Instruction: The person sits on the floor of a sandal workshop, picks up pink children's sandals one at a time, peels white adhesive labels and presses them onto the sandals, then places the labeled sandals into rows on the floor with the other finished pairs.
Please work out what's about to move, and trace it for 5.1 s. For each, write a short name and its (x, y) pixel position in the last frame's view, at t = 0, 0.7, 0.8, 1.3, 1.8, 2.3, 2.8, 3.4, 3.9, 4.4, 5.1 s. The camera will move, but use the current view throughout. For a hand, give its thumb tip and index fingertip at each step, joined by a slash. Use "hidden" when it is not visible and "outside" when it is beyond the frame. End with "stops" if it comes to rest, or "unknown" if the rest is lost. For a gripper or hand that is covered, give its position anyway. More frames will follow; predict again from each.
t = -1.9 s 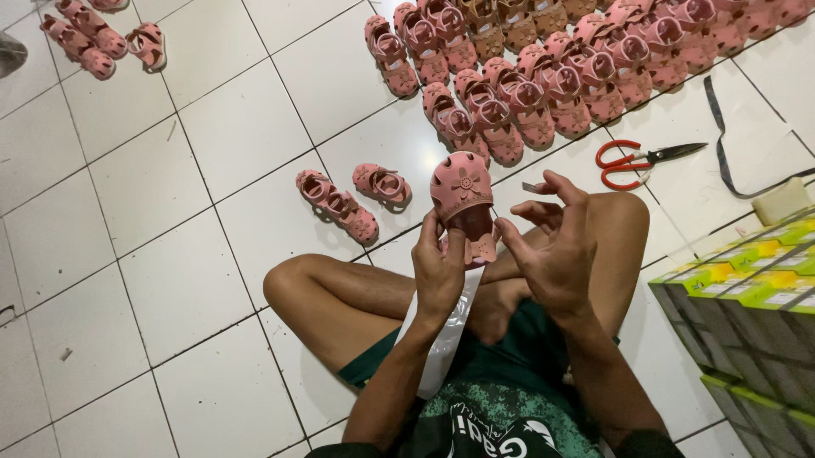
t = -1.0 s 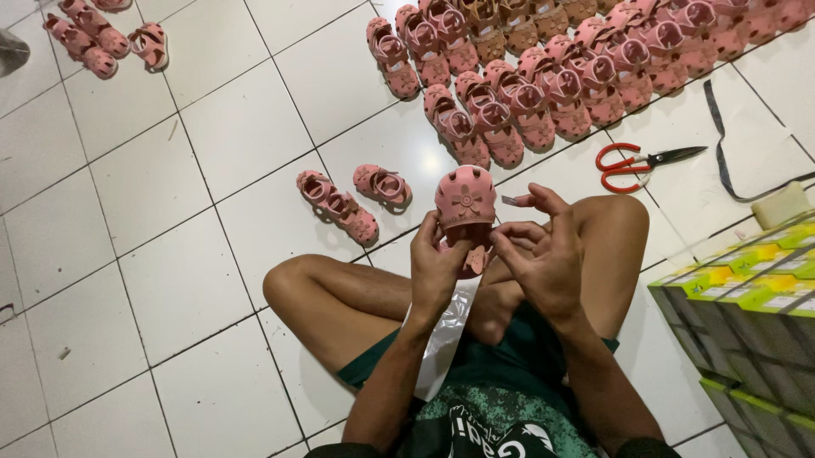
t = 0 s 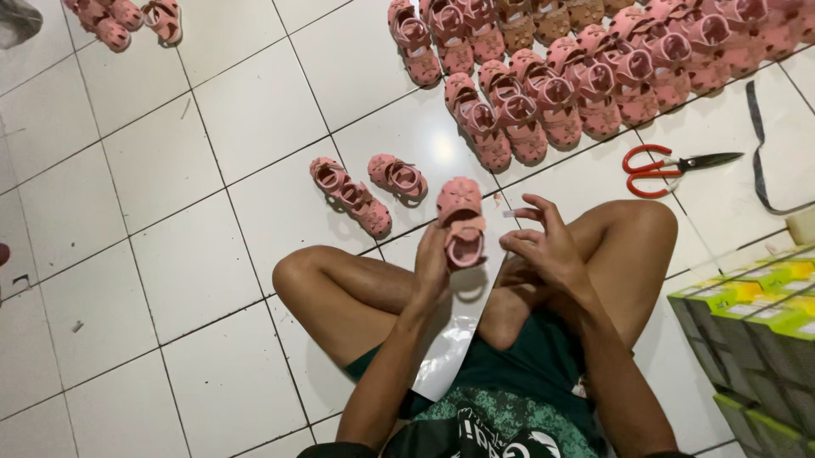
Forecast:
pink child's sandal: (462, 223) (426, 152) stops
pink child's sandal: (397, 176) (397, 176) (397, 176) (397, 176) (397, 176) (432, 188) (478, 235) (462, 207) (474, 206) (482, 203) (486, 207)
small adhesive label: (509, 212) (519, 230) (518, 231) (517, 230) (516, 226) (500, 196) (479, 162) (491, 217) hidden hidden hidden
left hand: (448, 225)/(462, 217) (416, 220)/(421, 213) (395, 260)/(403, 248) (389, 389)/(406, 397) (347, 229)/(353, 229) (419, 209)/(412, 202) (480, 245)/(485, 225) (469, 231)/(450, 202) (478, 231)/(465, 199) (485, 232)/(471, 198) (477, 225)/(472, 203)
right hand: (506, 240)/(525, 200) (530, 226)/(533, 211) (530, 227)/(532, 213) (529, 224)/(529, 211) (527, 223)/(528, 210) (510, 220)/(523, 189) (477, 216)/(505, 150) (507, 216)/(518, 190) (496, 221)/(511, 207) (504, 219)/(517, 209) (508, 222)/(523, 212)

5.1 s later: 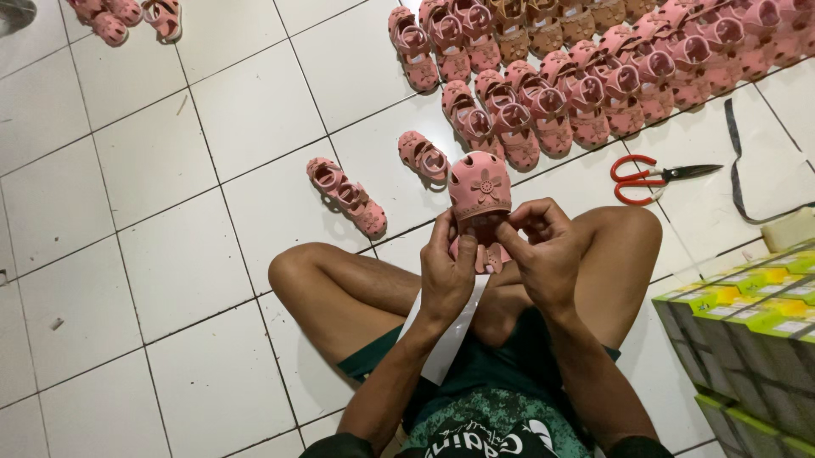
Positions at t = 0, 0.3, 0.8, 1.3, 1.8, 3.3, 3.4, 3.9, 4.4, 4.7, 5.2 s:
pink child's sandal: (481, 207) (480, 209) (475, 209) (474, 208) (469, 205) (473, 208) (472, 208) (477, 214) (473, 214) (464, 209) (464, 218)
left hand: (472, 226)/(468, 205) (474, 226)/(470, 208) (471, 224)/(469, 212) (468, 226)/(465, 213) (458, 224)/(456, 203) (467, 224)/(463, 216) (468, 224)/(463, 218) (474, 235)/(464, 218) (451, 224)/(464, 209) (443, 215)/(463, 207) (448, 217)/(463, 215)
right hand: (501, 224)/(516, 215) (500, 227)/(515, 218) (497, 224)/(511, 216) (500, 219)/(516, 217) (503, 227)/(503, 213) (493, 221)/(492, 211) (493, 218)/(492, 210) (493, 223)/(497, 215) (499, 219)/(511, 213) (501, 211)/(503, 201) (489, 225)/(495, 201)

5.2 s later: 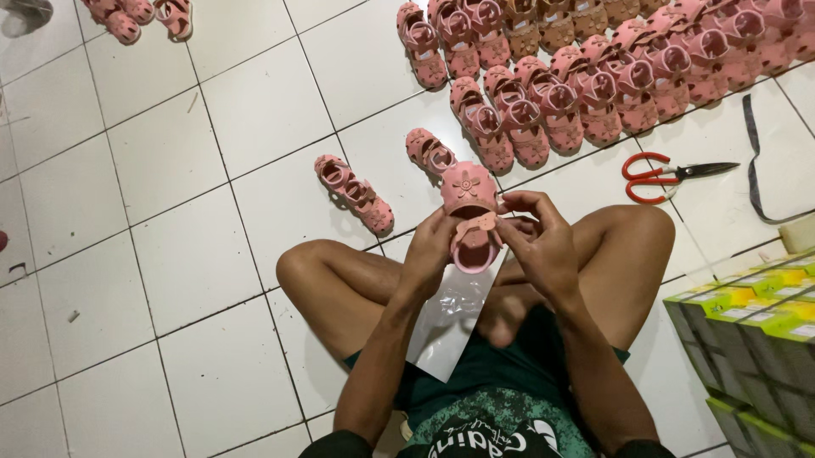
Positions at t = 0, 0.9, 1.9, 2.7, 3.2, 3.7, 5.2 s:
pink child's sandal: (430, 153) (435, 154) (440, 117) stops
pink child's sandal: (471, 216) (481, 183) (459, 153) stops
pink child's sandal: (335, 176) (335, 176) (335, 176) (335, 176) (335, 172) (370, 173) (374, 133)
pink child's sandal: (372, 209) (372, 209) (372, 209) (372, 209) (372, 203) (396, 216) (399, 230)
left hand: (456, 215)/(471, 213) (442, 159)/(428, 166) (436, 123)/(428, 128) (392, 214)/(384, 203) (358, 169)/(335, 160) (380, 181)/(367, 170) (367, 206)/(418, 147)
right hand: (497, 224)/(504, 200) (501, 194)/(505, 190) (455, 190)/(474, 176) (475, 187)/(481, 188) (486, 205)/(488, 204) (489, 207)/(489, 209) (492, 195)/(489, 200)

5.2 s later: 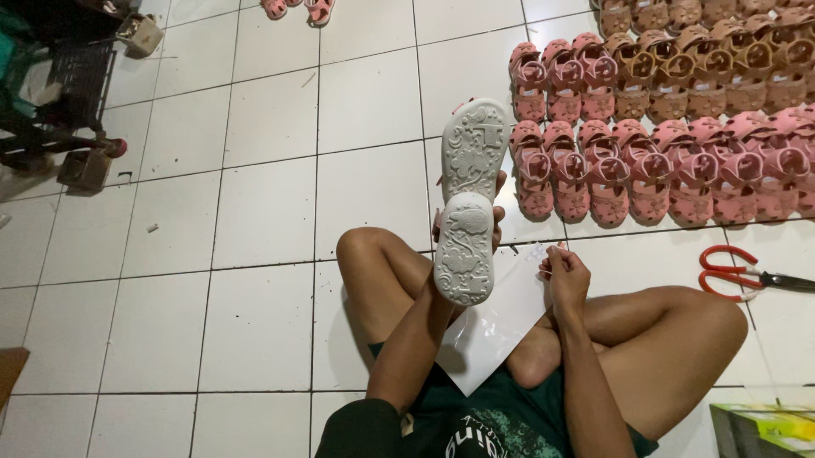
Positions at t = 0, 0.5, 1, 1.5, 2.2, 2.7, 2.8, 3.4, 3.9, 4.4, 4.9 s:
pink child's sandal: (474, 153) (471, 152) (440, 197) stops
pink child's sandal: (465, 248) (462, 243) (455, 241) (485, 233) stops
glossy white label sheet: (494, 318) (494, 318) (494, 318) (496, 327) (505, 326) (505, 334) (504, 333) (507, 331) (505, 327) stops
small adhesive label: hidden hidden hidden hidden hidden (572, 244) (571, 245) (587, 246) (599, 247) (586, 240) (551, 255)
small adhesive label: hidden hidden hidden hidden hidden hidden hidden hidden (578, 277) (562, 266) hidden
left hand: (435, 218)/(500, 178) (455, 214)/(484, 180) (430, 206)/(434, 192) (525, 274)/(528, 270) (538, 270)/(537, 253) (541, 281)/(554, 250) (542, 281)/(555, 252) (544, 275)/(552, 251) (465, 220)/(448, 196) (471, 217)/(464, 202) (515, 270)/(515, 255)
right hand: (552, 246)/(547, 249) (551, 246)/(547, 250) (610, 257)/(602, 256) (553, 268)/(563, 255) (546, 274)/(560, 263) (564, 265)/(610, 233) (564, 265)/(609, 234) (558, 269)/(600, 247) (616, 281)/(631, 251) (594, 275)/(616, 248) (550, 276)/(571, 245)

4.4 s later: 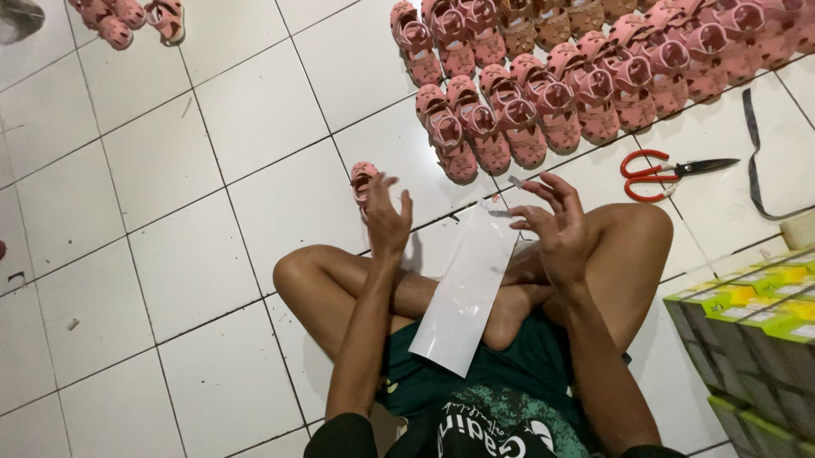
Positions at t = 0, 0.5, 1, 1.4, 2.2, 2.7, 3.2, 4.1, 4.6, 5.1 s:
pink child's sandal: (363, 181) (363, 181) (363, 181) (363, 181) (367, 157) (457, 213) (463, 216) stops
glossy white label sheet: (465, 290) (464, 289) (465, 288) (468, 284) (466, 307) stops
small adhesive label: (516, 182) (493, 204) (492, 198) (496, 197) (492, 204) (496, 203) (503, 202) (469, 221) hidden hidden
small adhesive label: (502, 214) hidden hidden hidden (490, 221) (502, 229) (518, 239) hidden hidden hidden
left hand: (405, 193)/(394, 181) (465, 229)/(461, 215) (475, 208)/(479, 214) (482, 210)/(475, 212) (350, 171)/(353, 158) (426, 202)/(455, 204) (461, 229)/(467, 211) (463, 232)/(457, 204) (469, 235)/(462, 207) (460, 234)/(462, 211)
right hand: (532, 213)/(544, 181) (498, 225)/(508, 188) (487, 218)/(504, 181) (499, 218)/(512, 185) (504, 208)/(499, 196) (488, 204)/(485, 197) (544, 205)/(527, 184) (484, 225)/(502, 186) (488, 219)/(504, 198) (485, 220)/(503, 211)

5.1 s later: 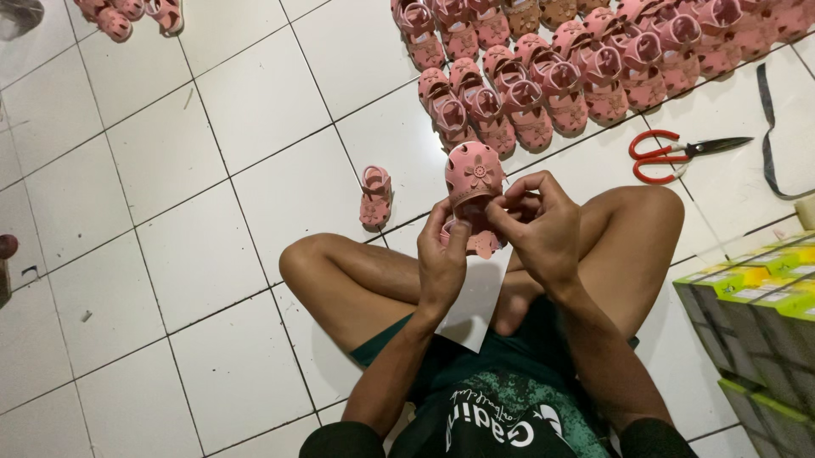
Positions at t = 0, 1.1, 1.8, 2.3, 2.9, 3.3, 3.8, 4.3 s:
left hand: (465, 219)/(467, 196) (465, 219)/(468, 198) (465, 220)/(468, 200) (466, 212)/(469, 203) (457, 211)/(467, 201) (463, 225)/(475, 203) (450, 211)/(474, 198) (446, 199)/(477, 188)
right hand: (491, 204)/(509, 195) (492, 206)/(513, 202) (492, 205)/(511, 203) (491, 204)/(510, 203) (498, 198)/(520, 201) (502, 212)/(518, 204) (508, 204)/(515, 192) (501, 197)/(499, 176)

